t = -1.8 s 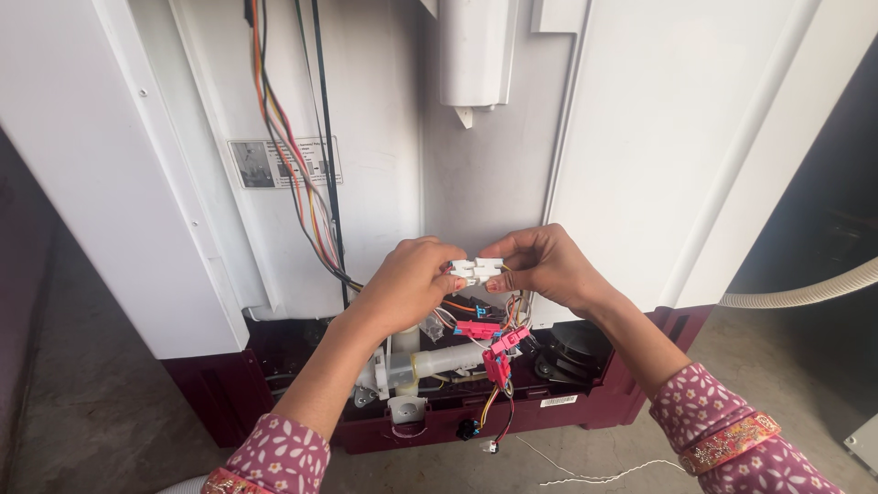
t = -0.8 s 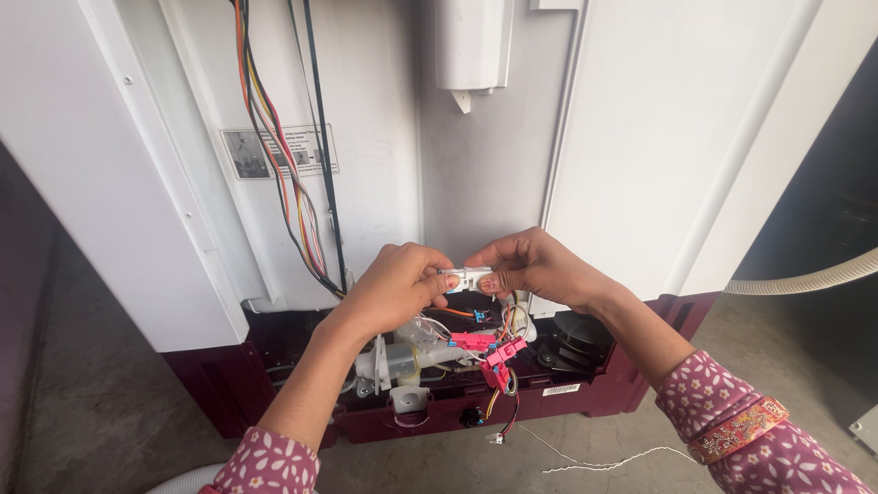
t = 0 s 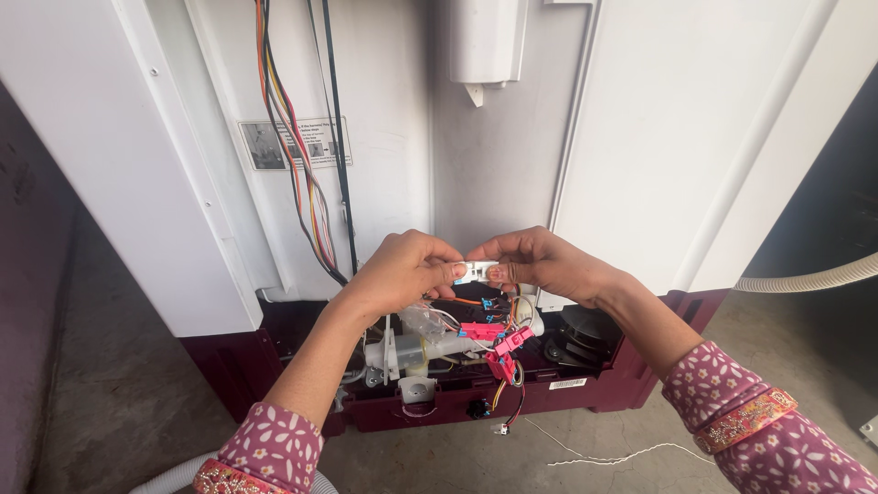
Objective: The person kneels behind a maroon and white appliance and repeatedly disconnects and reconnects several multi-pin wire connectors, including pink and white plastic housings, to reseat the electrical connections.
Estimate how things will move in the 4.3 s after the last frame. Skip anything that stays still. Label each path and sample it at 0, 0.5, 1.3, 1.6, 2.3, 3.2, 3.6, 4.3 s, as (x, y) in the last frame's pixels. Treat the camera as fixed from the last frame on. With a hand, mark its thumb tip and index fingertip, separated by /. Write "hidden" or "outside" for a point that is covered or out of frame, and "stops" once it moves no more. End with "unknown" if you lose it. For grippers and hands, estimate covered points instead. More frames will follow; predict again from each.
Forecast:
white wire connector plug with blue insert: (464, 272) (459, 282) (452, 275) (441, 284) (439, 280) (428, 283) (438, 285) (439, 290)
white wire connector socket: (486, 270) (481, 279) (477, 269) (467, 277) (465, 278) (456, 276) (464, 282) (465, 291)
left hand: (465, 270)/(461, 267) (461, 277)/(455, 277) (448, 293)/(451, 263) (440, 301)/(443, 271) (443, 296)/(437, 266) (428, 299)/(444, 267) (429, 290)/(452, 271) (434, 299)/(440, 279)
right hand: (489, 276)/(469, 265) (484, 284)/(466, 274) (478, 290)/(465, 264) (468, 297)/(453, 270) (466, 296)/(453, 271) (461, 270)/(445, 273) (464, 270)/(448, 283) (463, 276)/(452, 295)

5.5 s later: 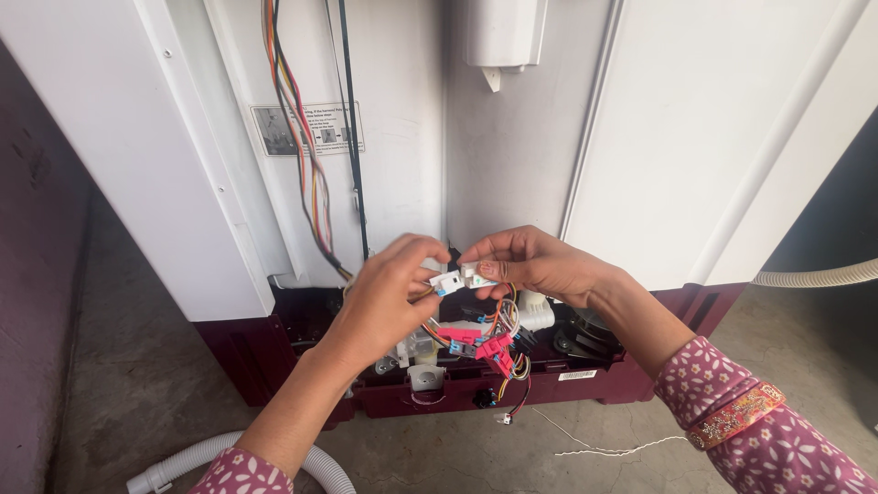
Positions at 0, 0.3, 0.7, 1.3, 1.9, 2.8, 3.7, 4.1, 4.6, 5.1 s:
white wire connector plug with blue insert: (446, 284) (445, 277) (447, 274) (441, 270) (448, 279) (447, 278) (441, 270) (442, 265) (441, 259) (437, 260)
white wire connector socket: (477, 276) (473, 268) (474, 266) (472, 262) (473, 270) (469, 277) (460, 264) stops
left hand: (440, 290)/(449, 259) (439, 291)/(446, 267) (452, 290)/(457, 255) (453, 284)/(430, 256) (455, 301)/(445, 267) (454, 282)/(442, 275) (437, 248)/(419, 279) (436, 241)/(422, 289) (427, 238)/(419, 279) (428, 236)/(422, 283)
right hand: (477, 269)/(460, 268) (476, 273)/(459, 260) (477, 263)/(460, 256) (476, 271)/(464, 249) (477, 283)/(463, 264) (476, 280)/(457, 270) (468, 256)/(451, 270) (469, 247)/(459, 274) (470, 242)/(463, 272) (466, 247)/(449, 258)

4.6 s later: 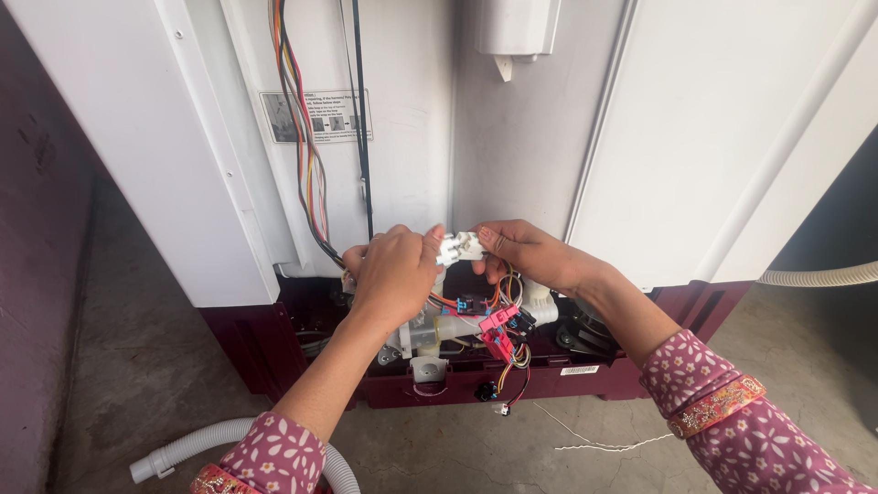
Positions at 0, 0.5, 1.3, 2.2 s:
white wire connector socket: (469, 246) (466, 248) (472, 239) (496, 221)
left hand: (436, 228)/(426, 269) (437, 227)/(429, 274) (450, 252)/(437, 235) (447, 250)/(435, 229)
right hand: (478, 233)/(470, 263) (475, 238)/(457, 250) (478, 247)/(461, 226) (505, 231)/(486, 222)

